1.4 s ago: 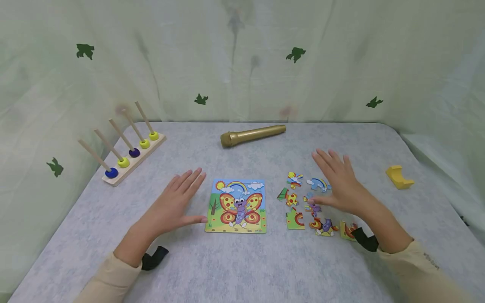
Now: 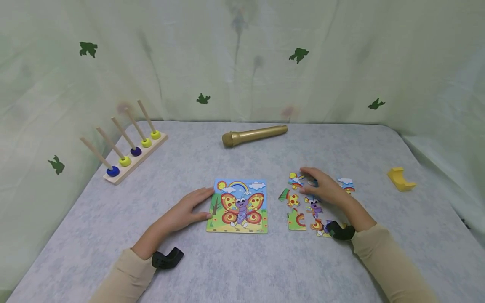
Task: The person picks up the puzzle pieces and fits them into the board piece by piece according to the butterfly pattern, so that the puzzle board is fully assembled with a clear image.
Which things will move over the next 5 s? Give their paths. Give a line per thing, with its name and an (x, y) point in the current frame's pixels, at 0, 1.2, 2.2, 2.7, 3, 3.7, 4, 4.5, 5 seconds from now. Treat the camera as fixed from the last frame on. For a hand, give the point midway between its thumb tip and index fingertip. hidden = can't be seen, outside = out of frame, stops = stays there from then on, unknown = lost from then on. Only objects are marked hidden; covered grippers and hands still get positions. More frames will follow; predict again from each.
puzzle piece with yellow sun: (296, 180) (271, 177) (226, 190) stops
right hand: (292, 178) (266, 178) (229, 199) (222, 192) (221, 190) (221, 188) (221, 188) (243, 178) (292, 171)

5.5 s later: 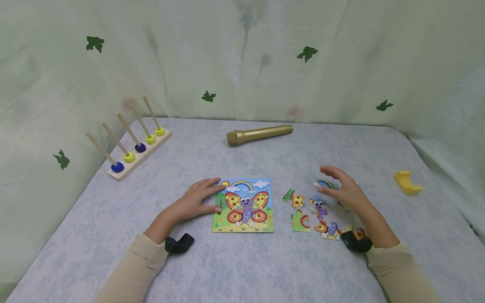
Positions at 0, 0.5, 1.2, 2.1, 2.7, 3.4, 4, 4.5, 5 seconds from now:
puzzle piece with rainbow: (324, 185) (324, 186) (323, 187) (299, 179) (252, 189) (241, 187) stops
right hand: (311, 177) (315, 184) (315, 187) (291, 180) (245, 193) (235, 190) (234, 190) (237, 188) (238, 184)

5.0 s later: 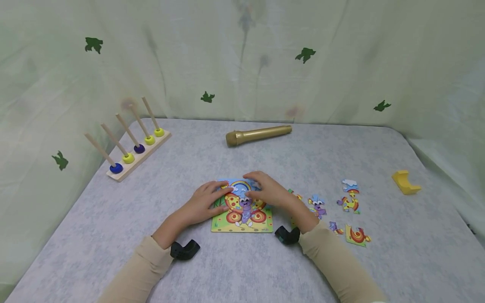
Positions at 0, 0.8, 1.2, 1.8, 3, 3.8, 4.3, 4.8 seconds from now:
puzzle piece with white cloud: (350, 185) (350, 185) (350, 185) (350, 185) (352, 182) (298, 181) (263, 189) (259, 189)
right hand: (238, 184) (313, 170) (338, 172) (342, 182) (342, 180) (289, 183) (256, 193) (249, 191)

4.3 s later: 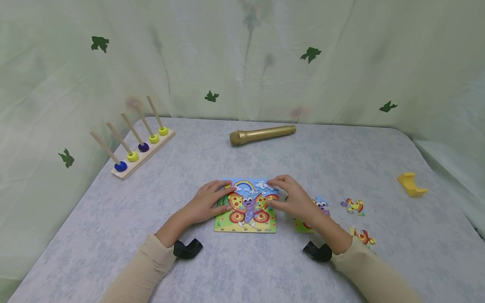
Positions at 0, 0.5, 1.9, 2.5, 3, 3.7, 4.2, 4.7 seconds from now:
right hand: (259, 193) (252, 191) (251, 192) (250, 192) (257, 182) (286, 192) (286, 198) (285, 198)

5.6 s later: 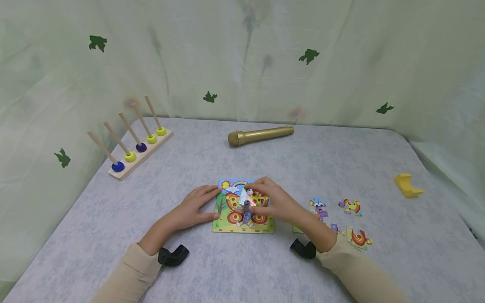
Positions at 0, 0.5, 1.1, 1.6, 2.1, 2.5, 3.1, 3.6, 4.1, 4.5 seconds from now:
puzzle piece with tree and spotted wing: (250, 199) (235, 203) (230, 202) stops
right hand: (240, 198) (224, 203) (221, 203) (223, 203) (224, 203) (223, 202) (223, 202) (230, 194) (274, 184) (301, 192)

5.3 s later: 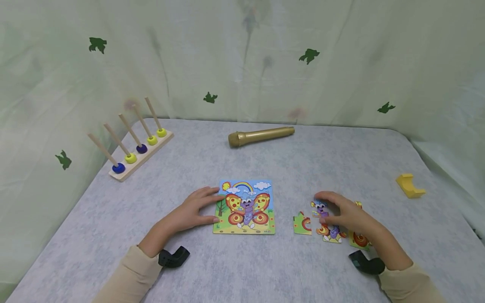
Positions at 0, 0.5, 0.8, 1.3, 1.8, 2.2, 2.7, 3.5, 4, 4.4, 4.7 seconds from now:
puzzle piece with purple butterfly face: (321, 209) (320, 208) (320, 207) (319, 202) (282, 199) (258, 203) (248, 205) stops
right hand: (309, 208) (308, 207) (308, 207) (306, 203) (269, 200) (243, 204) (235, 207) (233, 208) (237, 203) stops

